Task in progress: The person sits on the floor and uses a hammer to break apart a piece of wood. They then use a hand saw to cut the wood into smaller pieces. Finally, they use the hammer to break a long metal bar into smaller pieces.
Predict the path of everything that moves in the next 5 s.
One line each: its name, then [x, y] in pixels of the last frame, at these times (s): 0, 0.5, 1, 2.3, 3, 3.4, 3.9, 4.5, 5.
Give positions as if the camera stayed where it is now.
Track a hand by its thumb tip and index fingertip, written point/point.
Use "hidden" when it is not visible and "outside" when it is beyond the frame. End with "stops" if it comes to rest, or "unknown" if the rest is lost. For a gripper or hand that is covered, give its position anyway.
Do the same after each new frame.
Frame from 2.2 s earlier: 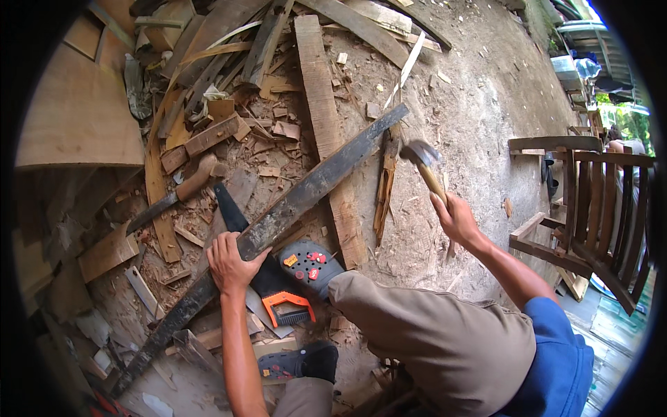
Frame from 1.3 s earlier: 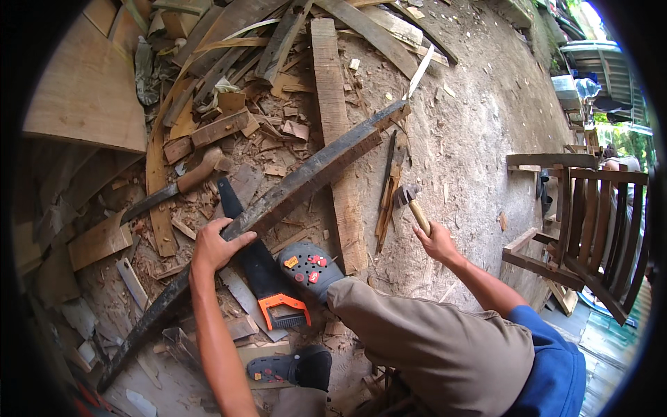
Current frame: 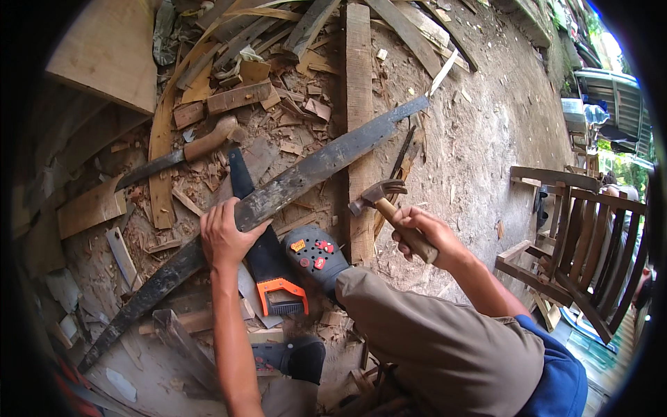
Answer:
claw hammer with wooden handle: [391, 213] [393, 202] [391, 160] [381, 146] [381, 196] [376, 212] [384, 222] [406, 140] [408, 133]
long dark curved wooden beam: [258, 205] [256, 208] [257, 207] [252, 209] [256, 209] [242, 210] [242, 210] [268, 199] [265, 199]
left hand: [264, 221]/[237, 200] [266, 218]/[238, 199] [267, 218]/[238, 199] [268, 219]/[239, 199] [270, 218]/[239, 191] [328, 226]/[337, 225] [312, 209]/[325, 197] [264, 176]/[257, 189] [260, 179]/[256, 188]
right hand: [410, 213]/[393, 210] [388, 198]/[392, 184] [410, 125]/[421, 145] [390, 116]/[390, 129] [373, 190]/[385, 199] [402, 166]/[406, 183] [403, 189]/[409, 198] [431, 98]/[437, 120] [426, 92]/[432, 112]

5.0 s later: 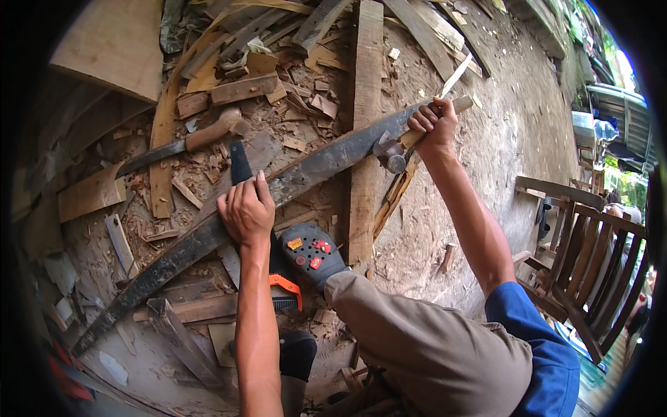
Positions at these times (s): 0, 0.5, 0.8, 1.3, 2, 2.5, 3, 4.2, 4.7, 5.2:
claw hammer with wooden handle: [415, 136] [425, 126] [405, 150] [421, 123] [345, 166] [311, 162] [285, 184] [271, 178] [305, 156] [306, 166]
long dark curved wooden beam: [265, 194] [264, 193] [264, 193] [262, 194] [252, 205] [232, 218] stops
left hand: [261, 174]/[257, 182] [261, 173]/[258, 183] [260, 173]/[257, 184] [262, 172]/[258, 183] [260, 174]/[260, 182] [228, 188]/[230, 199] stops
right hand: [437, 95]/[441, 116] [447, 90]/[450, 107] [431, 109]/[435, 130] [440, 85]/[445, 99] [317, 162]/[336, 169] [288, 151]/[296, 152] [258, 199]/[281, 184] [237, 185]/[264, 172] [309, 103]/[292, 135] [294, 181]/[315, 163]

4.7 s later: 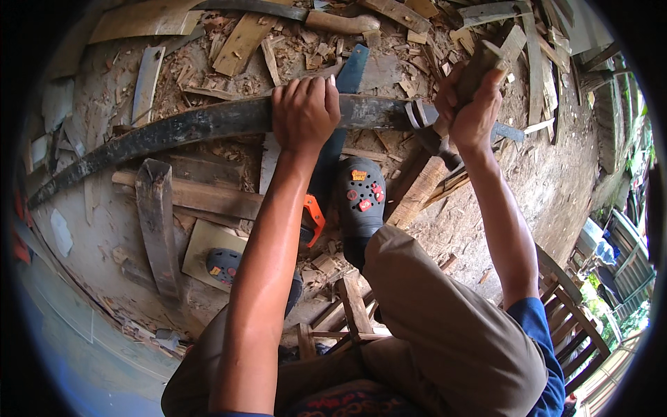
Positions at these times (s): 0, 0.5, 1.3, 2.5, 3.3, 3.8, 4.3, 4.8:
claw hammer with wooden handle: [455, 104] [460, 113] [426, 169] [413, 183] [406, 196] [416, 129] [389, 155] [396, 145]
left hand: [329, 80]/[323, 90] [328, 82]/[319, 94] [328, 85]/[319, 97] [326, 82]/[316, 94] [327, 81]/[317, 96] [303, 77]/[317, 78] stops
right hand: [501, 74]/[449, 80] [467, 118]/[451, 116] [413, 237]/[410, 181] [376, 193]/[397, 182] [401, 181]/[395, 185] [416, 154]/[412, 110] [408, 171]/[377, 140] [407, 161]/[383, 129]

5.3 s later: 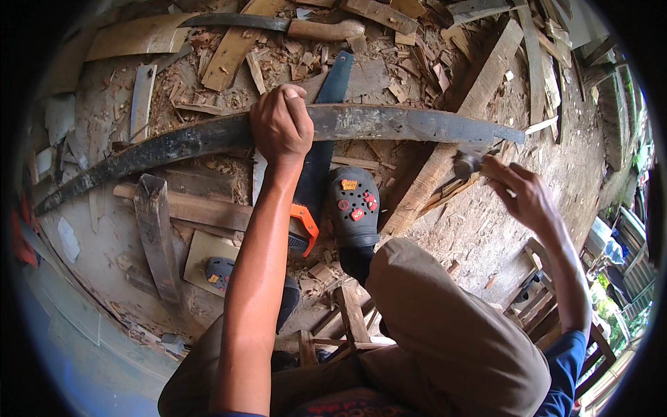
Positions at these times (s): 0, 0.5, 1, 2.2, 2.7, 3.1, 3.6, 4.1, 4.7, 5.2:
claw hammer with wooden handle: [493, 172] [381, 152] [481, 172] [367, 154] [444, 161] [390, 148] [374, 155] [418, 165] [378, 160] [383, 162]
right hand: [485, 183]/[478, 157] [395, 172]/[372, 135] [480, 191]/[469, 160] [389, 173]/[370, 138] [449, 178]/[437, 146] [407, 165]/[388, 135] [395, 173]/[376, 138] [436, 182]/[421, 155] [398, 184]/[382, 144] [404, 179]/[386, 143]

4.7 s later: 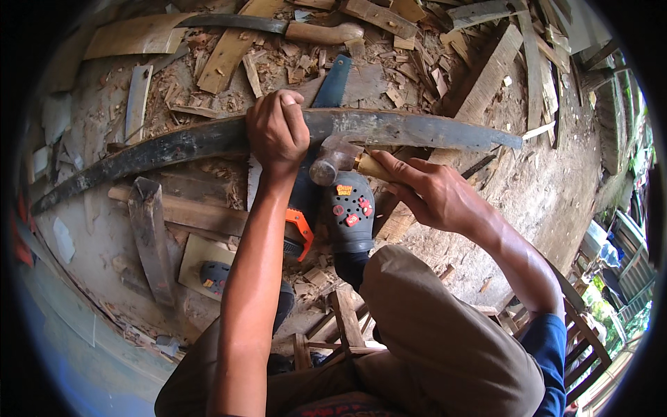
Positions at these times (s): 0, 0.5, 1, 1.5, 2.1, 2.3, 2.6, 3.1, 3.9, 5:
claw hammer with wooden handle: [375, 167] [380, 168] [499, 199] [368, 161] [378, 151] [385, 152] [407, 160] [480, 166] [452, 149] [444, 165]
left hand: [289, 95]/[297, 101] [291, 96]/[297, 101] [291, 91]/[296, 96] [287, 94]/[296, 98] [288, 94]/[297, 99] [290, 95]/[297, 100] [293, 95]/[299, 100] [294, 92]/[299, 97] [294, 93]/[298, 99] [301, 90]/[297, 107]
right hand: [395, 191]/[379, 151] [401, 186]/[384, 149] [495, 211]/[485, 186] [388, 178]/[367, 141] [400, 168]/[382, 134] [407, 170]/[391, 136] [424, 175]/[407, 146] [482, 184]/[483, 169] [457, 165]/[463, 153] [439, 175]/[427, 168]

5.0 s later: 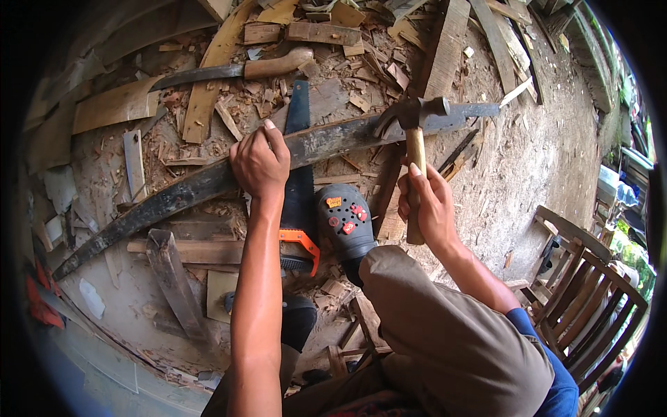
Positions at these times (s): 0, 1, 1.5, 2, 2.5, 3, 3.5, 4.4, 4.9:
claw hammer with wooden handle: [416, 154] [441, 141] [413, 153] [365, 158] [368, 170] [372, 158] [369, 158] [352, 149] [352, 134]
long dark curved wooden beam: [271, 158] [266, 160] [266, 159] [270, 160] [264, 161] [268, 157] [267, 157] [257, 159] [267, 153]
left hand: [268, 123]/[271, 139] [271, 122]/[273, 136] [270, 123]/[273, 139] [304, 148]/[287, 132] [319, 216]/[301, 143] [320, 195]/[298, 146] [312, 187]/[299, 151] [297, 181]/[290, 143] [290, 162]/[289, 137]
right hand: [412, 165]/[402, 162] [414, 135]/[421, 124] [419, 119]/[391, 152] [361, 127]/[335, 152] [356, 147]/[340, 162] [389, 144]/[381, 143] [417, 137]/[400, 151] [365, 124]/[364, 137] [366, 90]/[364, 116]

